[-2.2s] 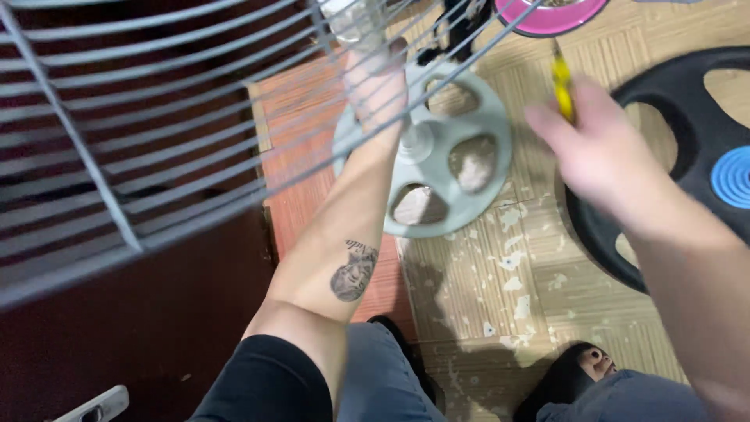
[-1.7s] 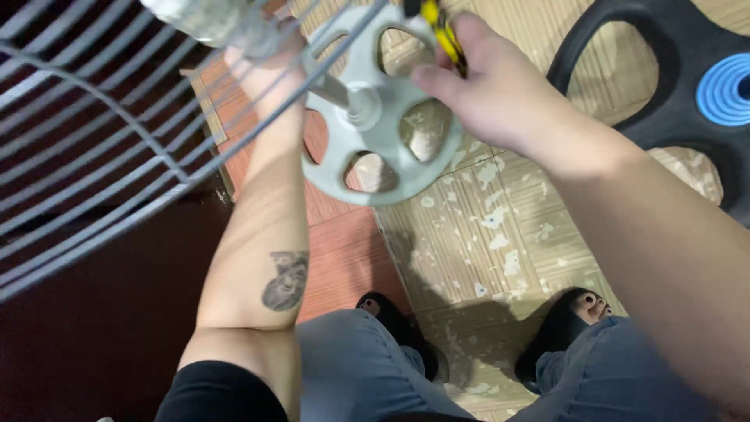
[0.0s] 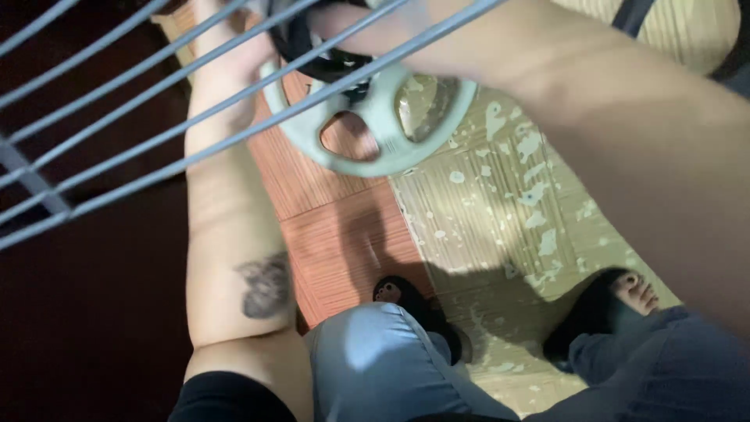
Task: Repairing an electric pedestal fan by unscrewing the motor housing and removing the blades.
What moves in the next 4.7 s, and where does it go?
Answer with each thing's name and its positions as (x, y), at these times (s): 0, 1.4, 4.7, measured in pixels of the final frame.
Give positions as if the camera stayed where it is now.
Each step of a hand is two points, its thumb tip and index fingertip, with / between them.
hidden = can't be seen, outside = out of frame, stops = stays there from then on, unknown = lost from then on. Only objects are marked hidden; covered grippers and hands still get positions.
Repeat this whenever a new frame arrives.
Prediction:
left hand: (282, 27)/outside (354, 150)/(359, 161) unknown
right hand: (329, 22)/(343, 15) (511, 119)/(510, 132) unknown

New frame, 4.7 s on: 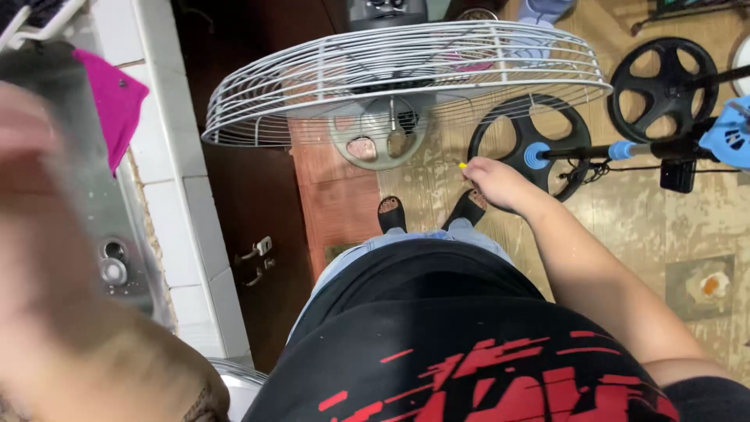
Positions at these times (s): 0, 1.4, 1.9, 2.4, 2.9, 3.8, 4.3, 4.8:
yellow and black screwdriver: (464, 168) (458, 93) (458, 87) (449, 96) (447, 102) (441, 91) stops
left hand: (140, 198)/(150, 185) (429, 92)/(434, 90) (423, 79)/(427, 74) (420, 70)/(424, 67) (426, 70)/(429, 72) (428, 66)/(437, 66) (437, 66)/(444, 67) (435, 68)/(439, 68)
right hand: (465, 171)/(466, 178) (437, 100)/(442, 99) (449, 90)/(455, 75) (450, 104)/(450, 96) (441, 106)/(451, 97) (443, 96)/(443, 99) (442, 96)/(448, 96) (444, 97)/(449, 99)

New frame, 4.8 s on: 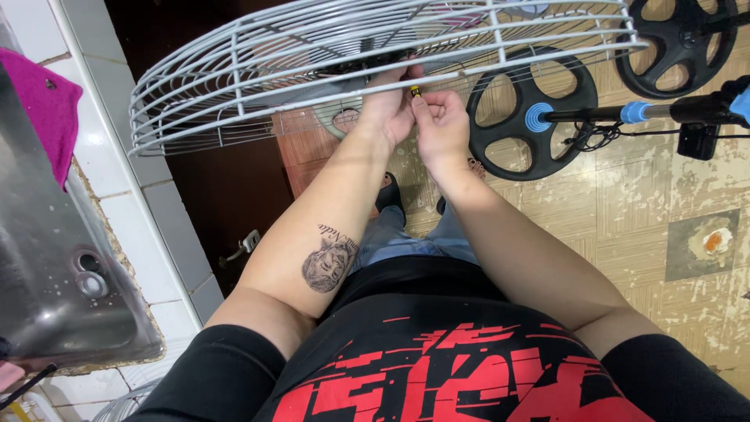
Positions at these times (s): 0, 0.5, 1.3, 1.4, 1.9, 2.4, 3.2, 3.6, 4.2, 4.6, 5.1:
grey pedestal fan with wire guard: (363, 61) (363, 61) (363, 61) (363, 61) (363, 61) (363, 61) (363, 61) (363, 61) (300, 99) (325, 44) (322, 22)
yellow and black screwdriver: (416, 93) (413, 85) (419, 92) (417, 85) (421, 85) (419, 89) (420, 93) (418, 98) (583, 81) outside outside
left hand: (407, 59)/(411, 59) (404, 59)/(418, 62) (408, 56)/(419, 59) (407, 55)/(419, 57) (411, 58)/(421, 59) (408, 59)/(416, 61) (411, 62)/(420, 59) (410, 63)/(420, 64) (368, 185)/(374, 184) (348, 254)/(354, 250) (343, 267)/(348, 264)
right hand: (417, 98)/(423, 98) (421, 90)/(428, 92) (417, 94)/(425, 96) (418, 94)/(425, 95) (423, 93)/(427, 94) (418, 96)/(426, 100) (421, 99)/(424, 102) (418, 105)/(421, 108) (493, 122)/(549, 76) outside outside

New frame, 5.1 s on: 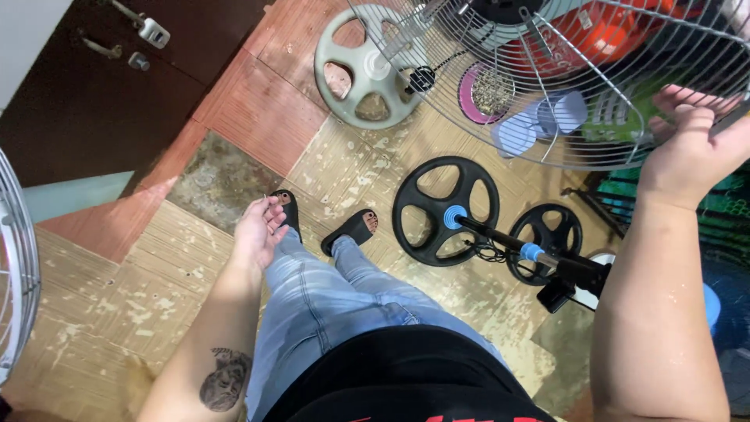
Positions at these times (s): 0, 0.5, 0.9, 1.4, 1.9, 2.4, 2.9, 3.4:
grey pedestal fan with wire guard: (504, 18) outside outside outside (481, 5) (464, 1) (462, 4) outside
yellow and black screwdriver: (733, 136) (737, 116) (745, 105) (725, 122) (718, 123) (720, 110) (716, 107) (734, 116)
left hand: (265, 200)/(272, 201) (331, 176)/(333, 168) (472, 54)/(470, 52) (495, 33)/(492, 30) (498, 31)/(489, 34) (482, 19)/(487, 23) (478, 15)/(482, 17) (493, 27)/(488, 21)
right hand: (690, 116)/(698, 106) (700, 117)/outside (689, 122)/(737, 87) (688, 130)/(679, 127) (681, 133)/(677, 126) (673, 118)/(671, 116) (665, 119)/(681, 107) (684, 116)/(701, 109)

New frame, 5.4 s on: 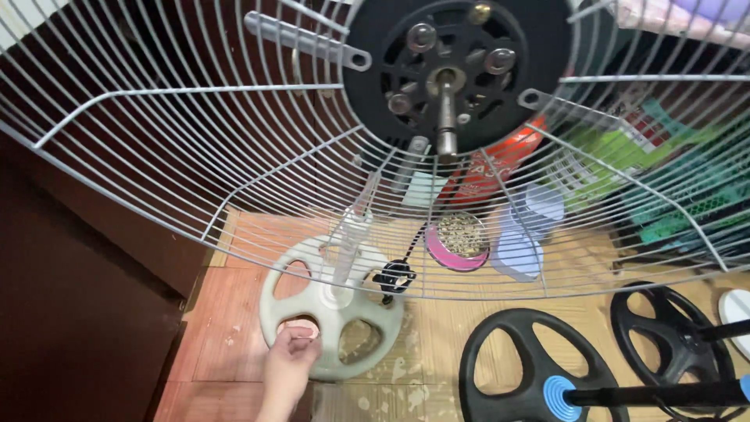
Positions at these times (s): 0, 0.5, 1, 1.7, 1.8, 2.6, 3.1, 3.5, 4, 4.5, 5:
grey pedestal fan with wire guard: (449, 82) (449, 82) (449, 82) (478, 53) (482, 59) (469, 92) (453, 88) (452, 84) (472, 87) (480, 90) (483, 94)
yellow and black screwdriver: hidden hidden (368, 417) (685, 274) (691, 256) (646, 253) (659, 237) (650, 235) (638, 233) stops
small metal screw: hidden hidden (347, 108) (409, 94) (417, 97) hidden hidden hidden hidden (381, 91) (391, 71)
left hand: (317, 344)/(312, 335) (298, 252)/(289, 238) (348, 122)/(330, 108) (404, 113)/(386, 105) (408, 101)/(392, 95) (368, 130)/(360, 131) (375, 134)/(373, 134) (388, 171)/(392, 163) (367, 109)/(356, 109) (381, 96)/(380, 80) (390, 81)/(379, 77)

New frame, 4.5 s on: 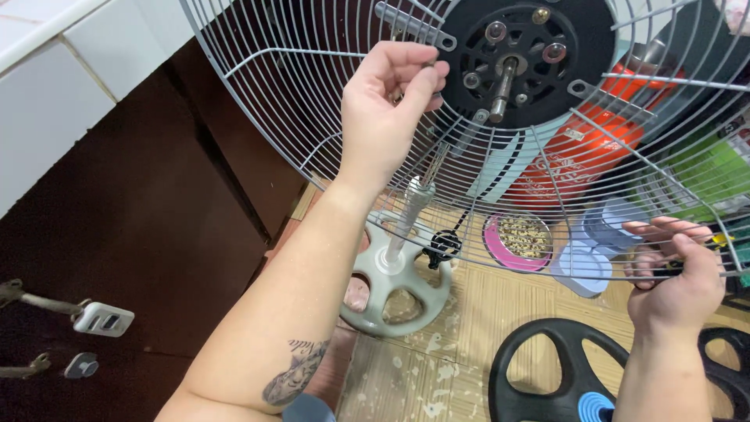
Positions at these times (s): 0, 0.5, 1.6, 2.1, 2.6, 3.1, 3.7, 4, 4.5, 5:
yellow and black screwdriver: (705, 246) (703, 246) (561, 315) (461, 218) (443, 124) (437, 105) (430, 106) (434, 112) (416, 89) outside
small metal screw: (431, 64) (441, 48) hidden hidden (450, 37) (450, 37) (447, 43) (446, 52) (436, 11) hidden
left hand: (431, 69)/(432, 55) (440, 56)/(431, 53) (421, 62)/(439, 46) (435, 54)/(438, 21) (399, 71)/(399, 38) (418, 68)/(417, 66) (430, 69)/(431, 73) (416, 79)/(425, 90) (378, 47)/(394, 62) unknown
right hand: (685, 240)/(668, 237) (677, 244)/(660, 241) (590, 302)/(555, 303) (463, 218)/(455, 217) (444, 133)/(438, 130) (436, 109)/(432, 113) (441, 107)/(426, 112) (446, 106)/(420, 102) (419, 85)/(406, 87) outside

